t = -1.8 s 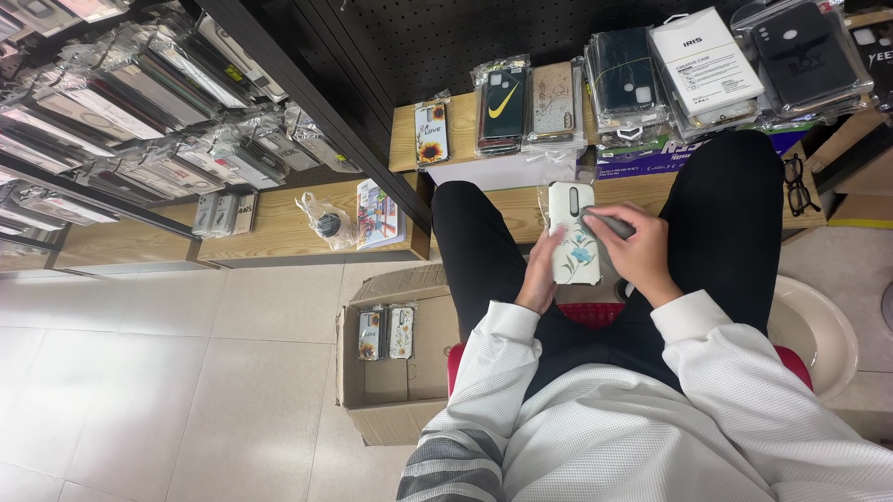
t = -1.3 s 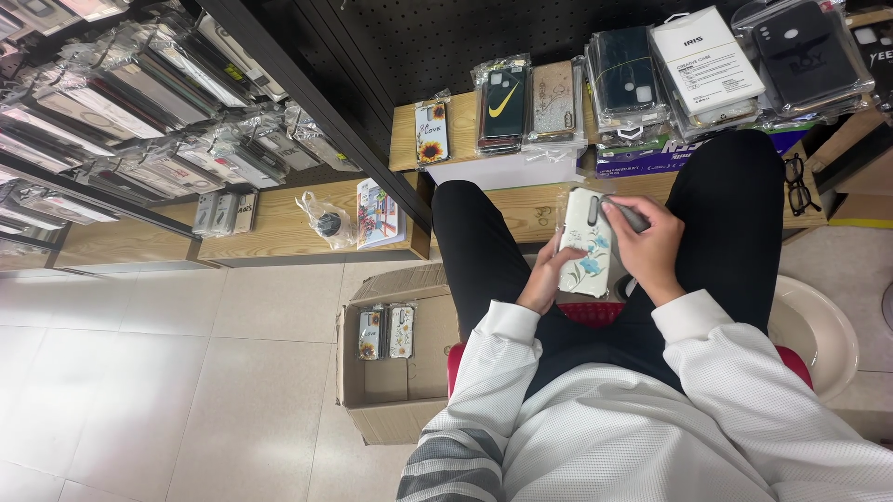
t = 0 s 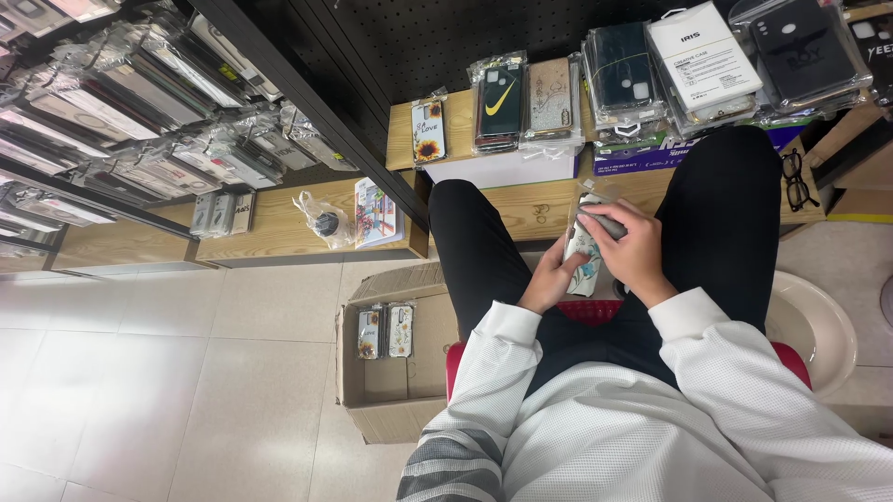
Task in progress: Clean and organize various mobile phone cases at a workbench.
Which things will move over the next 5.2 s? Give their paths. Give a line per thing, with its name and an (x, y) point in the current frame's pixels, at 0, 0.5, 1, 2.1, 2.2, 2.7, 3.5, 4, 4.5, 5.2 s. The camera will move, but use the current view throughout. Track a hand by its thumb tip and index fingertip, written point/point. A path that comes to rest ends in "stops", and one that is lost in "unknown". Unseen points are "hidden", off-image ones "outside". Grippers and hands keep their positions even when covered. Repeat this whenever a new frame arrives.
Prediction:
white phone case with blue flowers: (583, 247) (584, 247) (593, 246) (586, 247) (583, 244) (579, 242) (589, 244) (587, 245) (557, 227) (554, 227)
gray cleaning cloth: (604, 223) (608, 221) (640, 210) (616, 221) (603, 229) (602, 228) (630, 213) (624, 216) (604, 225) (597, 231)
left hand: (585, 259)/(587, 235) (586, 261)/(588, 237) (591, 263)/(595, 238) (586, 262)/(588, 236) (581, 259)/(584, 232) (577, 258)/(581, 233) (587, 261)/(590, 235) (586, 263)/(591, 234) (555, 243)/(548, 218) (553, 243)/(545, 220)
right hand: (581, 215)/(581, 211) (582, 212)/(584, 208) (618, 201)/(621, 195) (593, 212)/(594, 207) (580, 221)/(579, 218) (580, 220)/(578, 217) (613, 200)/(615, 200) (603, 203)/(605, 202) (584, 219)/(585, 213) (576, 228)/(574, 223)

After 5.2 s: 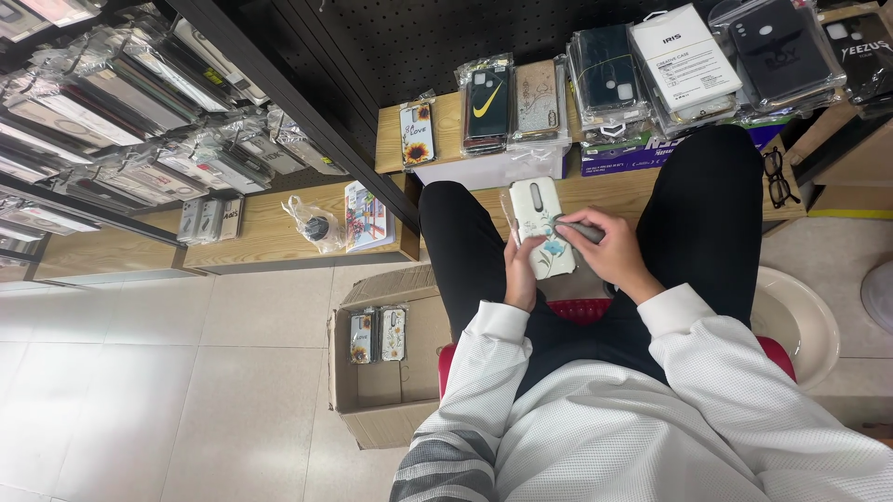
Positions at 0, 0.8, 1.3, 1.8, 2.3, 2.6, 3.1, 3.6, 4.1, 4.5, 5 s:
white phone case with blue flowers: (541, 227) (528, 227) (547, 229) (519, 219) (510, 218) (515, 217) (561, 230) (547, 228) (552, 231) (573, 241) (570, 238)
gray cleaning cloth: (583, 230) (571, 236) (580, 229) (569, 240) (560, 250) (567, 243) (599, 215) (588, 221) (590, 222) (618, 207) (611, 211)
left hand: (541, 243)/(533, 221) (530, 235)/(513, 217) (547, 239)/(537, 218) (529, 221)/(498, 212) (512, 214)/(482, 213) (518, 218)/(489, 215) (559, 230)/(539, 214) (542, 229)/(528, 215) (546, 231)/(534, 216) (569, 244)/(560, 224) (567, 243)/(561, 223)
right hand: (562, 228)/(561, 222) (550, 239)/(547, 231) (558, 229)/(558, 224) (549, 240)/(550, 234) (541, 256)/(541, 252) (550, 245)/(547, 240) (578, 209)/(580, 203) (567, 219)/(571, 212) (569, 220)/(574, 213) (600, 197)/(604, 193) (594, 203)/(599, 200)

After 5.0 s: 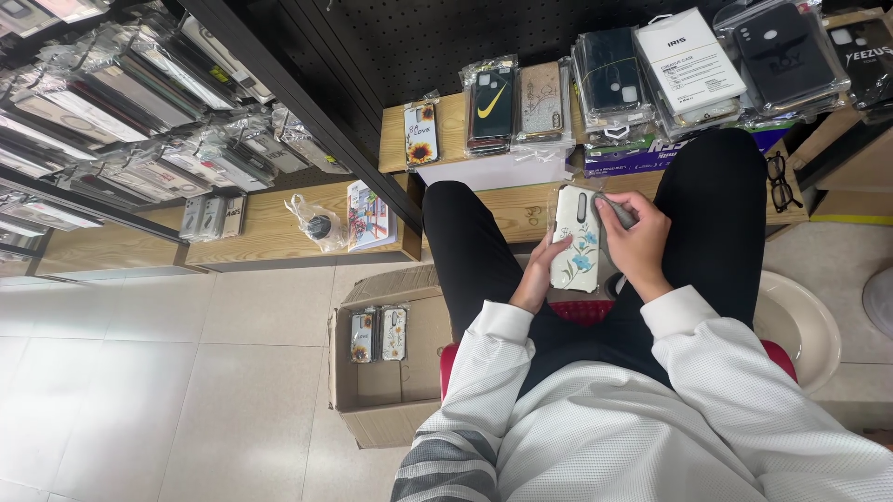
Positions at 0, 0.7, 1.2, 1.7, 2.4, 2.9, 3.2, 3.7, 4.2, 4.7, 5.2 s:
white phone case with blue flowers: (576, 238) (567, 237) (562, 235) (564, 238) (545, 231) (581, 246) (576, 247) (572, 242) (568, 235) (571, 237) (562, 232)
gray cleaning cloth: (618, 212) (597, 221) (589, 229) (576, 240) (561, 258) (612, 218) (602, 222) (589, 235) (589, 232) (597, 228) (597, 225)
left hand: (573, 243)/(567, 223) (520, 225)/(554, 223) (516, 226)/(558, 224) (524, 227)/(564, 221) (497, 227)/(536, 219) (554, 219)/(583, 228) (555, 224)/(586, 227) (535, 224)/(568, 227) (539, 226)/(556, 220) (565, 274)/(568, 232) (558, 268)/(556, 224)
right hand: (601, 204)/(606, 200) (578, 218)/(581, 210) (569, 226)/(570, 220) (555, 238)/(555, 233) (542, 268)/(540, 261) (591, 210)/(595, 206) (579, 212)/(584, 208) (565, 229)/(570, 225) (566, 227)/(568, 222) (574, 220)/(578, 217) (575, 220)/(577, 215)

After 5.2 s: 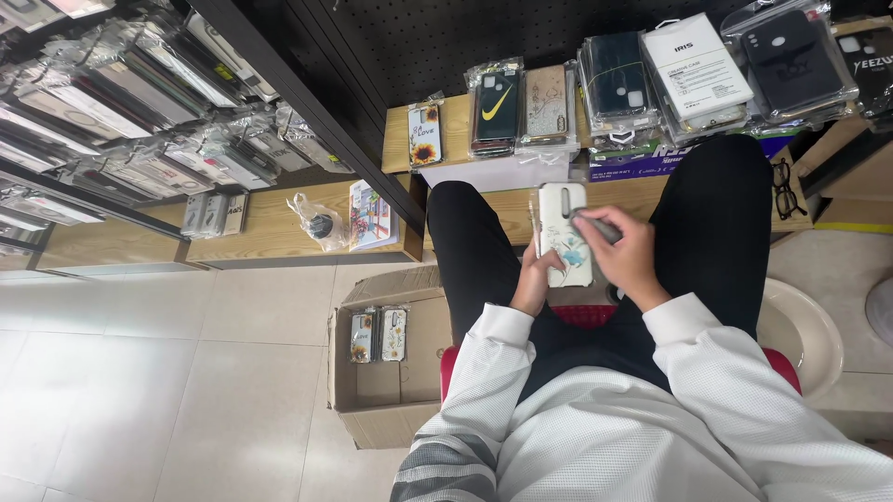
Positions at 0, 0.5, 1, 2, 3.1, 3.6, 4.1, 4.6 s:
white phone case with blue flowers: (565, 234) (553, 228) (564, 233) (575, 238) (589, 251) (575, 240) (540, 220) (531, 168)
gray cleaning cloth: (600, 227) (599, 227) (604, 225) (607, 224) (612, 224) (585, 239) (556, 261) (565, 145)
left hand: (560, 270)/(559, 226) (551, 264)/(540, 224) (556, 267)/(551, 222) (564, 274)/(570, 235) (584, 279)/(588, 235) (542, 239)/(557, 229) (494, 222)/(536, 211) (517, 178)/(512, 165)
right hand: (578, 222)/(581, 218) (576, 226)/(581, 217) (579, 222)/(582, 215) (583, 214)/(587, 209) (587, 211)/(593, 209) (562, 234)/(563, 229) (534, 259)/(530, 256) (541, 142)/(541, 138)

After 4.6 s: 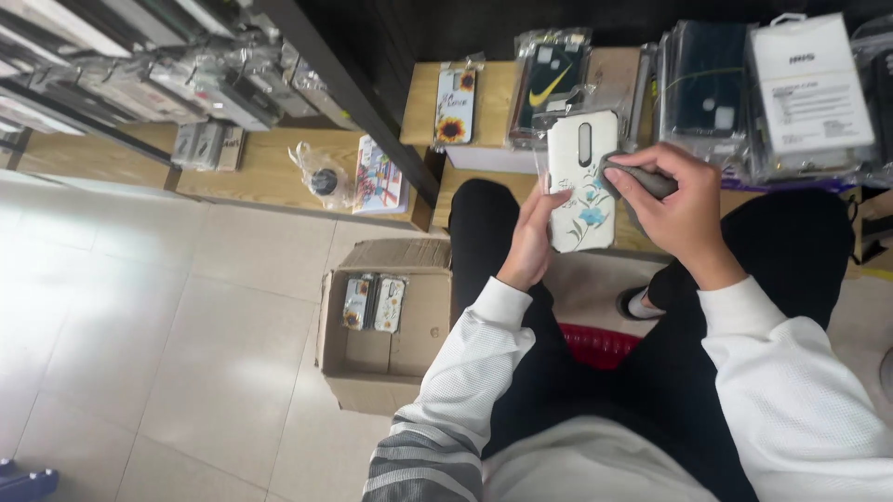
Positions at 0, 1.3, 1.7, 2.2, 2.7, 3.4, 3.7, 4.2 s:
white phone case with blue flowers: (582, 181) (535, 164) (492, 153) (432, 246) (468, 225) (469, 198) stops
gray cleaning cloth: (640, 179) (595, 185) (615, 196) (627, 180) (621, 187) (614, 180) (621, 175) (630, 168)
sunflower LOVE phone case: (455, 105) (455, 105) (455, 105) (455, 105) (455, 105) (455, 105) (447, 116) (529, 130)
left hand: (564, 195)/(558, 171) (518, 163)/(528, 154) (472, 160)/(480, 152) (417, 252)/(421, 246) (463, 225)/(451, 215) (438, 146)/(435, 159) (436, 152)/(441, 157) (523, 176)/(531, 158)
right hand: (611, 168)/(612, 163) (576, 204)/(573, 190) (601, 201)/(596, 187) (647, 171)/(631, 140) (634, 184)/(627, 151) (622, 177)/(619, 145) (628, 171)/(623, 139) (633, 161)/(639, 138)

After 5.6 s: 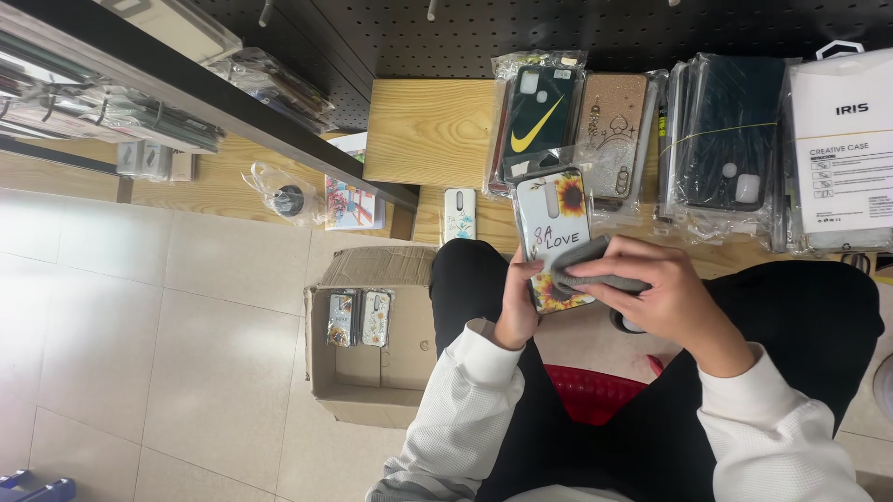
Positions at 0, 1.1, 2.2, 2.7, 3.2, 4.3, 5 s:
gray cleaning cloth: (593, 265) (616, 251) (632, 238) (619, 242) (594, 259) (633, 240) (638, 235)
sunflower LOVE phone case: (555, 237) (573, 251) (592, 261) (593, 264) (584, 257) (577, 251) (578, 260)
left hand: (534, 273)/(551, 230) (533, 256)/(574, 240) (556, 259)/(600, 265) (557, 253)/(611, 265) (528, 255)/(595, 254) (540, 251)/(578, 241) (540, 254)/(577, 247)
right hand: (587, 294)/(574, 274) (600, 272)/(597, 252) (610, 250)/(614, 231) (606, 246)/(600, 238) (583, 264)/(570, 257) (612, 248)/(617, 227) (613, 247)/(620, 226)

